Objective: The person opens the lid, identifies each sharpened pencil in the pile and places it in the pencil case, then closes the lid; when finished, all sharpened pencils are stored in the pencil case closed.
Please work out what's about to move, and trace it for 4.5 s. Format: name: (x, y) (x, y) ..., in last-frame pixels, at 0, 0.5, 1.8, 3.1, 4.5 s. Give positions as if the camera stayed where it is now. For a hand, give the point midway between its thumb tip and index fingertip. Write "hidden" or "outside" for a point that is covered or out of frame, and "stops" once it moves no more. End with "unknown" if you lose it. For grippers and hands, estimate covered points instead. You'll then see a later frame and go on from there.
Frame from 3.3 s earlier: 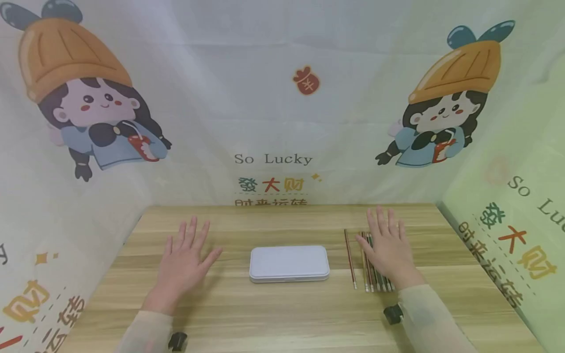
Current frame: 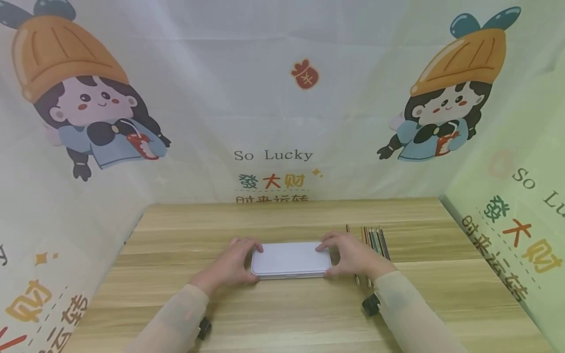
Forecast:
white hinged pencil case: (291, 260) (291, 259) (291, 257) (290, 250) (291, 248)
right hand: (311, 256) (312, 256) (313, 249) (313, 227) (312, 220)

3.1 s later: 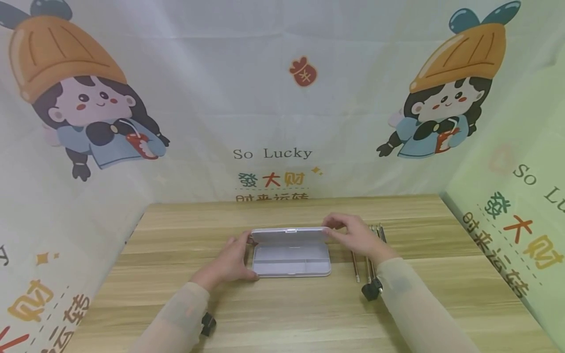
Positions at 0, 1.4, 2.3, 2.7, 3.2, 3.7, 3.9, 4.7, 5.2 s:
right hand: (312, 225) (312, 218) (314, 212) (314, 210) (314, 212) (327, 211) (338, 214) (368, 234) (371, 237)

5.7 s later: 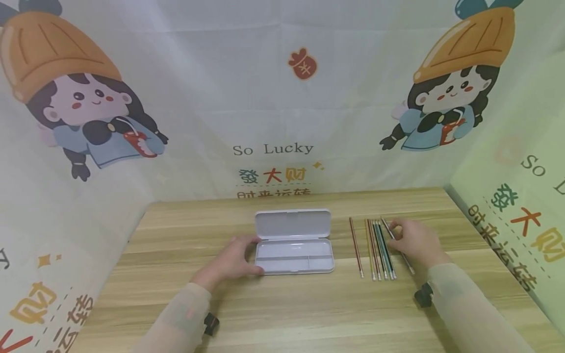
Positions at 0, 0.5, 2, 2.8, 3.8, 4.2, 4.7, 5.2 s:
gray pencil: (397, 246) (391, 238) (319, 236) (295, 245) (293, 254) stops
right hand: (374, 231) (370, 225) (304, 230) (287, 242) (282, 245) (286, 236) (306, 224) (337, 218)

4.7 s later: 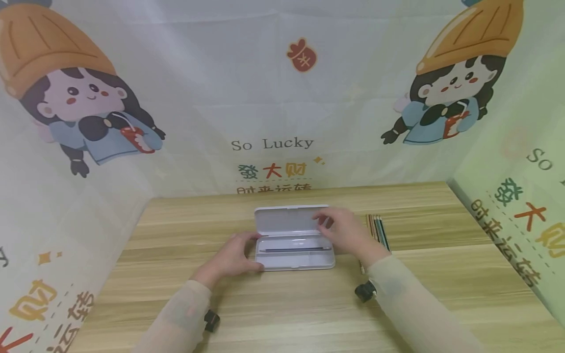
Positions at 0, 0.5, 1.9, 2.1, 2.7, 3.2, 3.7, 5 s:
dark navy pencil: (386, 238) hidden (388, 247) (388, 246) (392, 245) (386, 235) (370, 226) (311, 237)
right hand: (306, 220) (337, 214) (373, 236) (374, 237) (374, 235) (370, 226) (355, 219) (302, 233)

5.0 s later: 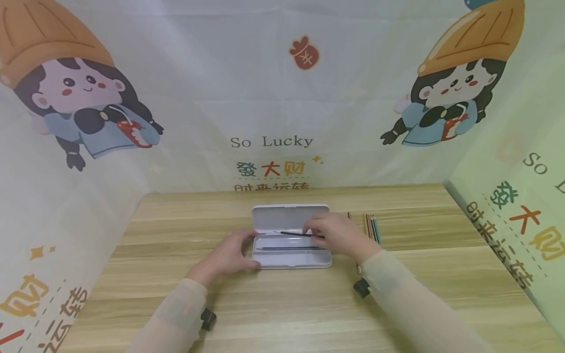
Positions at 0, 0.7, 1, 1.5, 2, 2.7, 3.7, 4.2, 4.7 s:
dark navy pencil: (309, 235) (296, 240) (295, 242) stops
teal pencil: (376, 232) (376, 232) (376, 232) (376, 232) (376, 232) hidden (382, 246) (387, 245) (388, 243)
right hand: (300, 231) (288, 235) (287, 236) (287, 238) (292, 235) (327, 223) (362, 228) (366, 230) (367, 229)

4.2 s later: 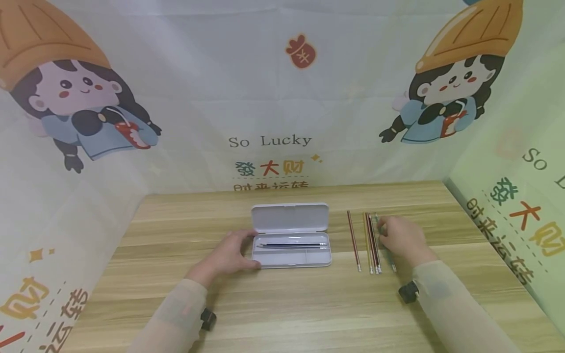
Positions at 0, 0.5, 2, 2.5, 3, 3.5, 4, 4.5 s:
teal pencil: (386, 243) (387, 241) (350, 226) (318, 233) (298, 236) (293, 239) stops
right hand: (365, 229) (367, 227) (331, 219) (306, 230) (290, 232) (286, 233) stops

